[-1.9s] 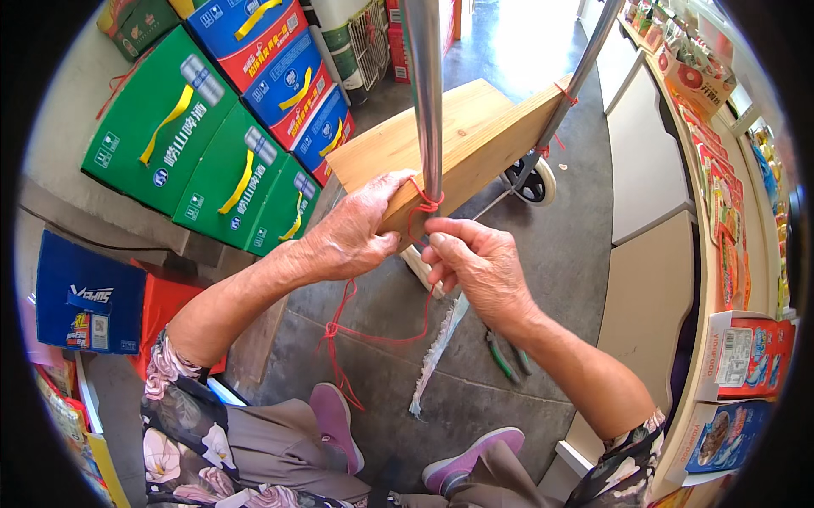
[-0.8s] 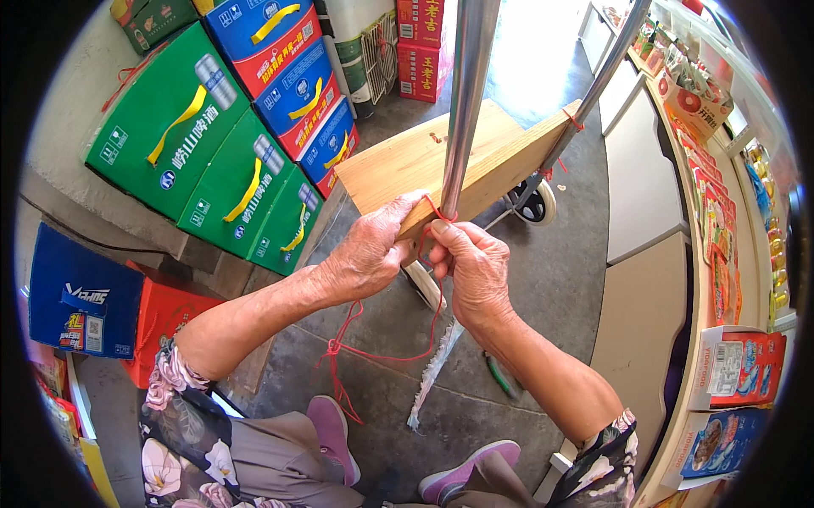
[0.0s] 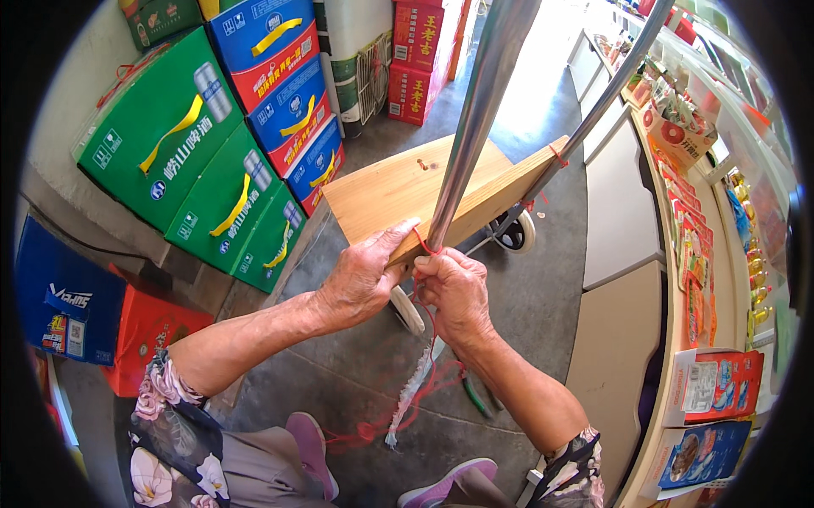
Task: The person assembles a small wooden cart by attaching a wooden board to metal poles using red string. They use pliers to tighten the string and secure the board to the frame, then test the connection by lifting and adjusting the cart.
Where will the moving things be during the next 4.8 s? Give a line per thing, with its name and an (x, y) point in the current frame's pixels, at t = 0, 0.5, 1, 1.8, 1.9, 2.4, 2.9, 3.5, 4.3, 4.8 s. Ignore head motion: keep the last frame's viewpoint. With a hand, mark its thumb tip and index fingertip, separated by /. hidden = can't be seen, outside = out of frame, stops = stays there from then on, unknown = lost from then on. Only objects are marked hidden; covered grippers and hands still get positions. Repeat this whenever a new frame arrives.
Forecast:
long red string: (401, 404) (449, 418) (454, 408) (461, 393) stops
frayed white cloth strip: (413, 385) (413, 385) (413, 385) (413, 385) (413, 385) (413, 385) (416, 383) (505, 397) (480, 444) (482, 447)
left hand: (402, 261)/(412, 220) (409, 257)/(415, 218) (433, 254)/(407, 232) (433, 254)/(412, 235) (432, 249)/(414, 230) (416, 255)/(395, 220) (356, 422)/(348, 425) (439, 473)/(447, 468) (441, 470)/(431, 472) (431, 462)/(432, 466)
right hand: (422, 255)/(420, 262) (422, 252)/(430, 270) (428, 260)/(443, 270) (502, 325)/(500, 332) (502, 363)/(504, 359) (472, 390)/(482, 377) (425, 406)/(415, 394) (510, 414)/(507, 420) (460, 471)/(463, 465) (456, 395)/(480, 370)

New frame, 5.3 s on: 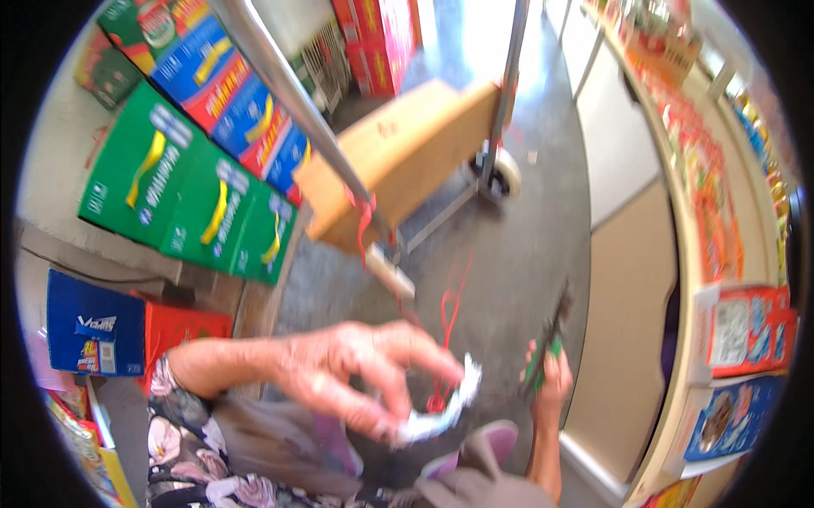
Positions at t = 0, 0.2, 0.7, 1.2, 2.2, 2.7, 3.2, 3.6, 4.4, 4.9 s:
frayed white cloth strip: (445, 417) (376, 487) (344, 293) (314, 325) (343, 248) (370, 220) (362, 220) (361, 216) (354, 216) (353, 222)
green-handled pliers: (551, 340) (607, 343) (585, 271) (459, 261) (441, 308) (442, 282) (432, 263) (428, 266) (424, 260) (416, 255)
left hand: (380, 438)/(393, 432) (218, 411)/(246, 430) (329, 286)/(350, 294) (363, 311)/(382, 304) (352, 245)/(359, 226) (373, 220)/(364, 214) (375, 225)/(372, 224) (368, 223)/(371, 218) (363, 223)/(371, 209) (351, 228)/(359, 213)
right hand: (548, 356)/(549, 336) (563, 376)/(578, 323) (563, 350)/(545, 269) (496, 335)/(470, 273) (519, 409)/(477, 325) (504, 356)/(484, 284) (497, 339)/(483, 264) (507, 351)/(484, 269) (494, 341)/(470, 269) (488, 340)/(457, 273)

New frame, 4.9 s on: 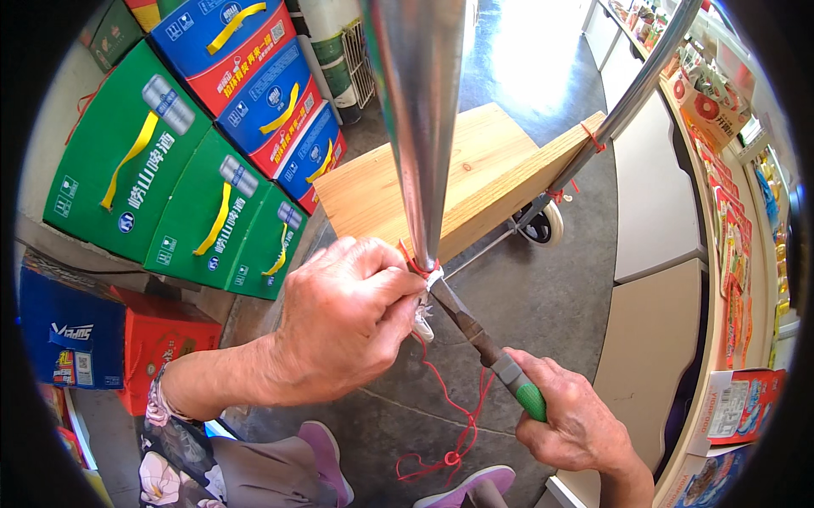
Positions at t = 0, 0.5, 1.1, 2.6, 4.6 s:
frayed white cloth strip: (424, 305) (432, 315) (443, 298) (384, 338) (377, 276)
green-handled pliers: (490, 349) (488, 347) (482, 350) (480, 374) (448, 396)
left hand: (403, 294)/(418, 280) (408, 303)/(416, 296) (422, 313)/(416, 301) (470, 268)/(516, 223) (445, 276)/(493, 223)
right hand: (533, 424)/(509, 352) (524, 431)/(500, 365) (498, 436)/(508, 404) (488, 443)/(482, 425) (474, 480)/(404, 424)

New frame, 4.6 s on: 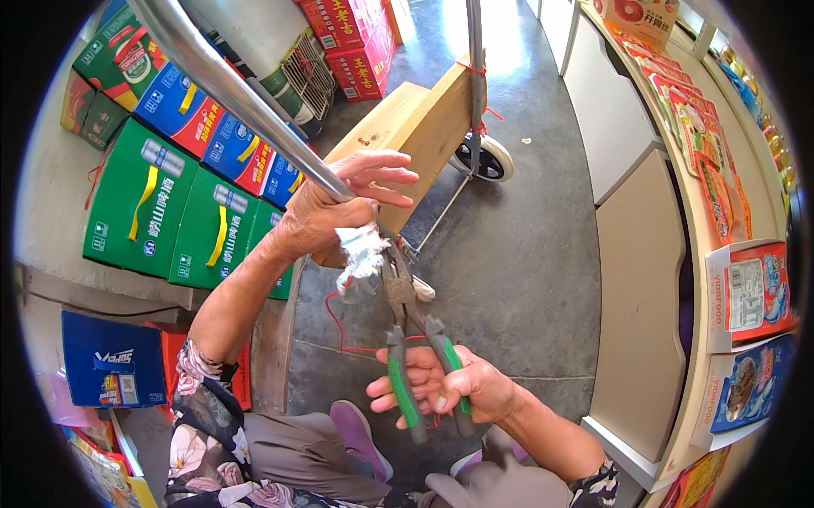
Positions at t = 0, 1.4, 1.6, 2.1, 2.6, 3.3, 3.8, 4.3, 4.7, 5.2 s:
long red string: (346, 347) (346, 347) (346, 347) (346, 347) (390, 344) (370, 343) (406, 344) (422, 346) (422, 341) (419, 338)
frayed white cloth strip: (361, 251) (386, 221) (404, 257) (428, 408) stops
green-handled pliers: (410, 320) (507, 343) (505, 344) (526, 328) (467, 299) (486, 281) (485, 285) (469, 281) (476, 268) (469, 273)
left hand: (374, 213)/(402, 161) (343, 234)/(339, 225) (353, 330)/(358, 318) (346, 292)/(332, 255) (364, 273)/(360, 263) (331, 266)/(328, 259) (370, 293)/(361, 272) (368, 300)/(368, 290) (368, 303)/(365, 291) (393, 235)/(373, 188)
right hand: (452, 402)/(381, 357) (505, 379)/(507, 374) (503, 379)/(505, 374) (530, 364)/(504, 334) (493, 366)/(449, 316) (527, 351)/(481, 310) (536, 352)/(477, 305) (523, 339)/(460, 302) (522, 319)/(478, 301) (494, 329)/(458, 291)

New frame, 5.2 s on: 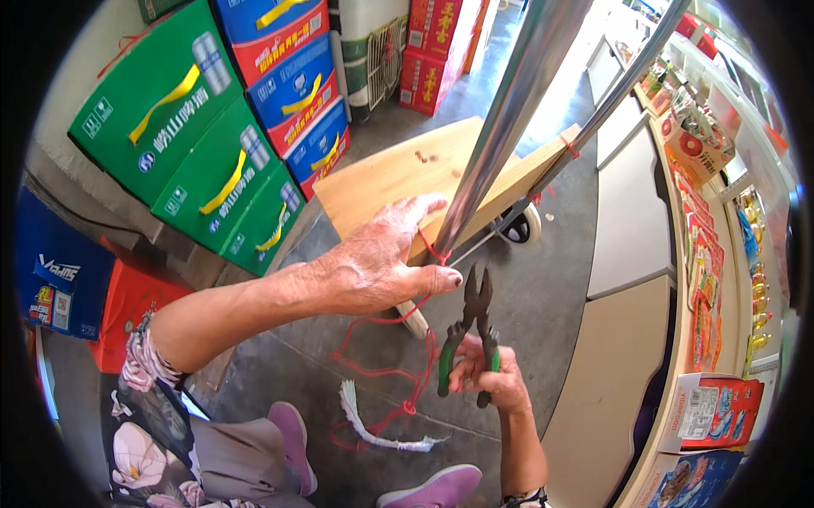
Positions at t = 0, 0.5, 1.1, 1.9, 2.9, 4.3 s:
wooden cart with metal poles: (500, 197) (500, 197) (500, 197) (500, 197) (504, 207) (481, 180)
long red string: (401, 373) (401, 373) (401, 373) (440, 370) (404, 372) (404, 372)
green-handled pliers: (473, 326) (471, 324) (472, 340) (422, 350) (463, 310) (452, 286)
left hand: (454, 280)/(438, 217) (445, 267)/(455, 205) (417, 258)/(414, 224) (409, 327)/(405, 314) (468, 236)/(459, 178) (425, 86)/(423, 49)
right hand: (479, 385)/(457, 339) (473, 384)/(451, 338) (478, 407)/(448, 353) (394, 420)/(370, 358) (445, 372)/(444, 313) (476, 363)/(439, 299)

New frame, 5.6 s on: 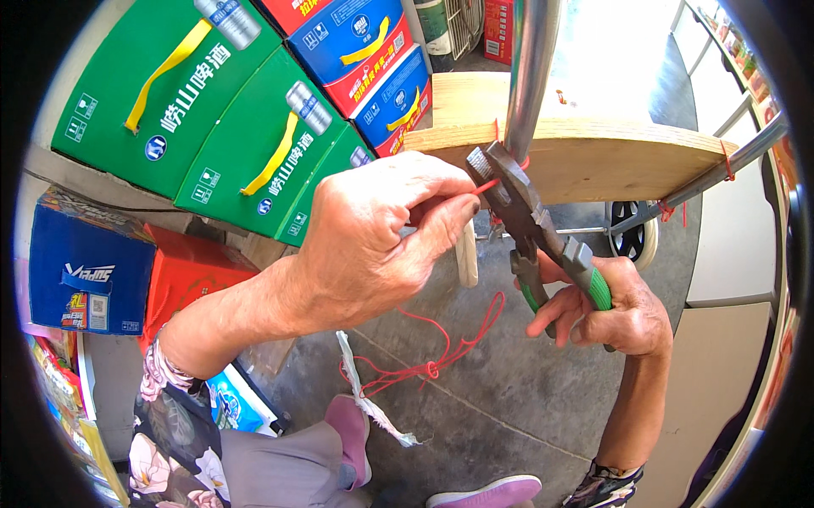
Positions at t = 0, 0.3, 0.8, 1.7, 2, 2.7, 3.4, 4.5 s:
wooden cart with metal poles: (598, 159) (598, 159) (598, 159) (598, 159) (598, 159) (598, 159) (567, 177) (566, 180)
long red string: (439, 349) (445, 341) (451, 336) (443, 338) (302, 354) (283, 336) stops
green-handled pliers: (537, 239) (534, 225) (534, 227) (523, 273) (510, 286) (519, 363) (507, 379) (507, 379)
left hand: (472, 207)/(466, 190) (471, 209)/(466, 202) (469, 208)/(468, 205) (432, 346)/(430, 350) (364, 283)/(359, 279) (423, 224)/(450, 140) (484, 199)/(481, 156) (499, 183)/(479, 166)
right hand: (588, 331)/(541, 283) (591, 321)/(556, 289) (587, 322)/(556, 288) (570, 378)/(515, 329) (548, 397)/(491, 322) (532, 396)/(539, 362) (550, 242)/(578, 140) (525, 221)/(557, 157)

